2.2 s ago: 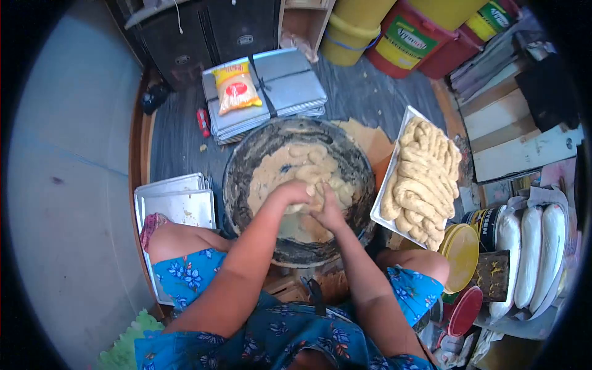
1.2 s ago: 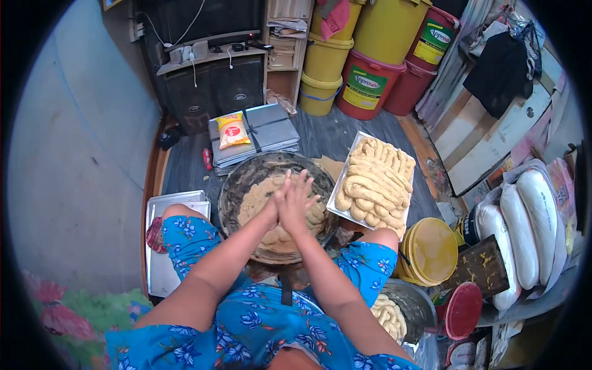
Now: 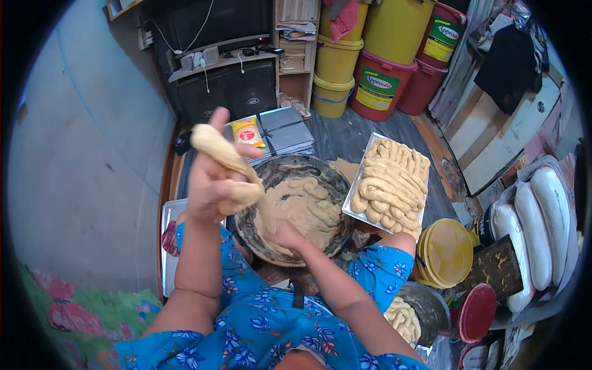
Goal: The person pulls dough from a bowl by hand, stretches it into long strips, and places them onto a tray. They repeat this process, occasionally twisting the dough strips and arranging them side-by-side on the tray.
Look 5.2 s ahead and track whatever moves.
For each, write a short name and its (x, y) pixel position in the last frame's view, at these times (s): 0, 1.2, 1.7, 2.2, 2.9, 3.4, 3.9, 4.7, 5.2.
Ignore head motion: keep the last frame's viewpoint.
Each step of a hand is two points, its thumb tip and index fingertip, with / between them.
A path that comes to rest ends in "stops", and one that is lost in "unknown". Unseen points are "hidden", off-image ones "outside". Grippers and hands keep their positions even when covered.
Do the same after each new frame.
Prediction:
long dough strip: (236, 166) (233, 102) (301, 123) (356, 127) (375, 131) (409, 146) (397, 157) (396, 154) (402, 148)
left hand: (229, 182)/(222, 117) (152, 63)/(196, 44) (289, 63)/(296, 66) (373, 68)/(365, 64) (410, 85)/(402, 75) (426, 128)/(424, 122) (395, 139)/(386, 141) (407, 126)/(403, 125) (412, 143)/(411, 137)
right hand: (265, 235)/(265, 224) (296, 242)/(298, 237) (407, 161)/(408, 157) (420, 174)/(426, 171) (397, 159)/(400, 152) (418, 161)/(429, 158) (432, 169)/(431, 170) (414, 159)/(414, 161) (412, 148)/(418, 140)

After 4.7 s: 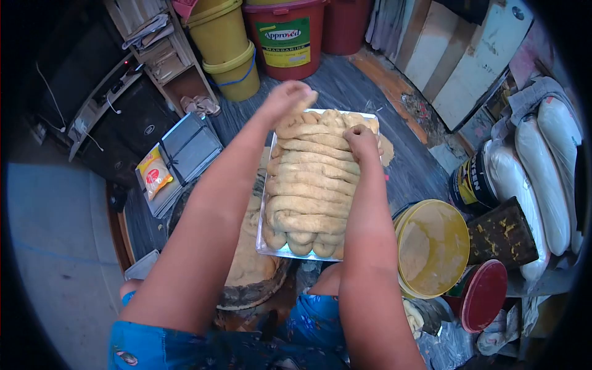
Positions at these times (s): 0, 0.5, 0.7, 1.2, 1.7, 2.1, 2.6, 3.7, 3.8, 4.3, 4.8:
thin dough strip: (267, 224) (267, 224) (267, 224) (267, 224) (267, 224) (267, 224) (267, 224) (267, 223) (264, 226) (231, 240) (208, 247)
left hand: (310, 91)/(307, 89) (325, 116)/(324, 104) (322, 124)/(319, 113) (300, 124)/(300, 126) (237, 176)/(236, 152) (147, 235)/(155, 230) (160, 248)/(163, 234) (163, 251)/(165, 237) (162, 249)/(164, 235) (165, 259)/(167, 240) (193, 259)/(194, 252)
right hand: (344, 134)/(347, 135) (333, 121)/(339, 103) (330, 120)/(335, 107) (342, 130)/(339, 130) (325, 122)/(326, 104) (194, 222)/(189, 208) (245, 241)/(243, 227) (252, 232)/(255, 228) (257, 235)/(259, 230) (221, 257)/(224, 253) (201, 260)/(197, 244)

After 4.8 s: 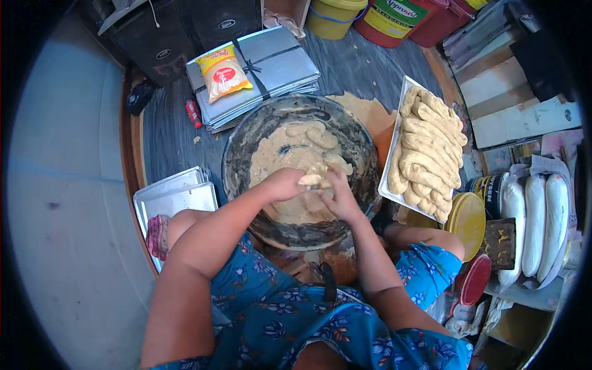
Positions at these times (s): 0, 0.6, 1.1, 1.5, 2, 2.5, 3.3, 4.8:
thin dough strip: (316, 178) (306, 120) (284, 172) (290, 170) (310, 176) (341, 162) (284, 148) (302, 158)
left hand: (307, 190)/(302, 181) (278, 118)/(273, 118) (250, 149)/(251, 128) (253, 151)/(251, 132) (283, 189)/(285, 167) (301, 167)/(298, 170) (262, 157)/(260, 142) (257, 151)/(256, 135)
right hand: (321, 192)/(324, 172) (353, 128)/(354, 125) (278, 215)/(283, 204) (300, 183)/(317, 171) (328, 170)/(317, 161) (379, 152)/(374, 147) (289, 205)/(284, 210) (272, 173)/(277, 162)

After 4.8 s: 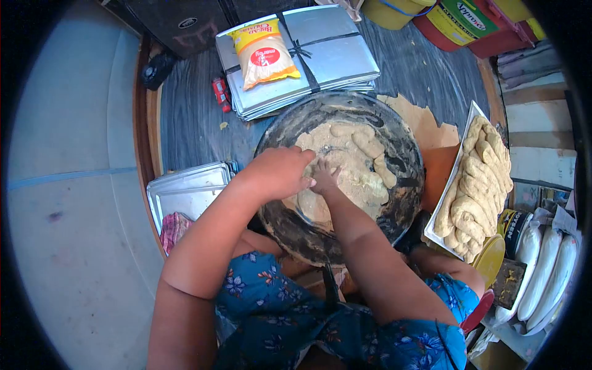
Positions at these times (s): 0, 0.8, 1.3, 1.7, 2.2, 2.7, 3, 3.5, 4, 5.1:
thin dough strip: (352, 178) (322, 221) (326, 168) (337, 143) (357, 221) (438, 263) (372, 285) (389, 294) (463, 364) (527, 255)
left hand: (310, 182)/(308, 156) (305, 229)/(325, 208) (338, 184)/(334, 172) (348, 182)/(345, 174) (353, 224)/(364, 194) (375, 274)/(368, 266) (380, 268)/(385, 266) (384, 292)/(387, 277) unknown
right hand: (309, 178)/(315, 164) (299, 254)/(305, 242) (328, 190)/(328, 166) (284, 178)/(300, 153) (416, 183)/(359, 195) (491, 274)/(463, 263) (375, 296)/(366, 267) (390, 308)/(400, 286) (358, 296)/(364, 285) (507, 311)/(502, 301)

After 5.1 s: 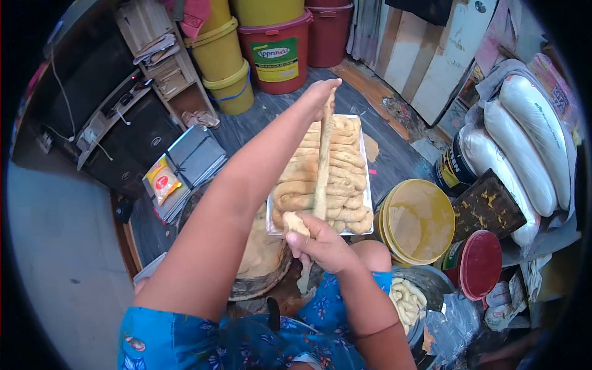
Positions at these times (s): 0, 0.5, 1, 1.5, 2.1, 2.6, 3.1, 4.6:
thin dough strip: (323, 166) (326, 159) (324, 172) (326, 164) (328, 154) (332, 150) (335, 161) (334, 157)
stretchy lump of dough: hidden hidden hidden hidden hidden hidden (252, 256) (256, 220)
left hand: (340, 80)/(337, 90) (335, 123)/(332, 118) (309, 219)/(305, 217) (292, 150)/(295, 142) (325, 135)/(318, 132) (353, 183)/(343, 165) (227, 215)/(224, 202) (249, 204)/(248, 204)
right hand: (286, 232)/(283, 229) (315, 187)/(313, 185) (328, 175)/(326, 171) (331, 187)/(343, 188) (338, 169)/(349, 158) (347, 164)/(356, 156) (337, 181)/(352, 167) (250, 254)/(248, 242)

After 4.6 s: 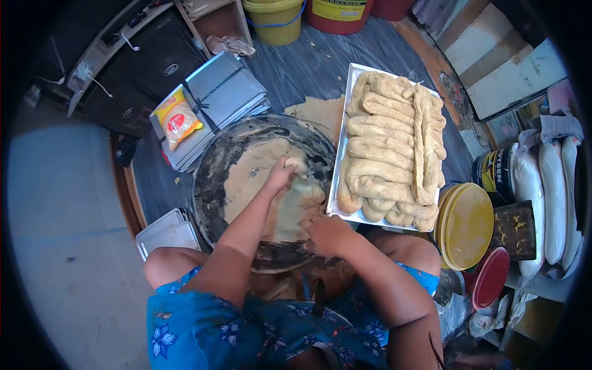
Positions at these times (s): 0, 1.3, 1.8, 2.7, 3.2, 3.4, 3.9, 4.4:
stretchy lump of dough: (300, 183) (309, 198) (298, 204) (273, 210) (287, 212) (294, 206) (295, 206) (273, 227)
left hand: (297, 165)/(294, 164) (302, 197)/(300, 180) (285, 198)/(280, 189) (273, 243)/(267, 237) (265, 240)/(258, 231) (285, 231)/(272, 206) (272, 229)/(276, 220) (251, 261)/(255, 248)
right hand: (310, 246)/(305, 226) (300, 259)/(295, 240) (307, 249)/(304, 231) (282, 223)/(282, 210) (319, 190)/(321, 188) (303, 200)/(313, 194) (312, 187)/(312, 184) (268, 181)/(264, 177)

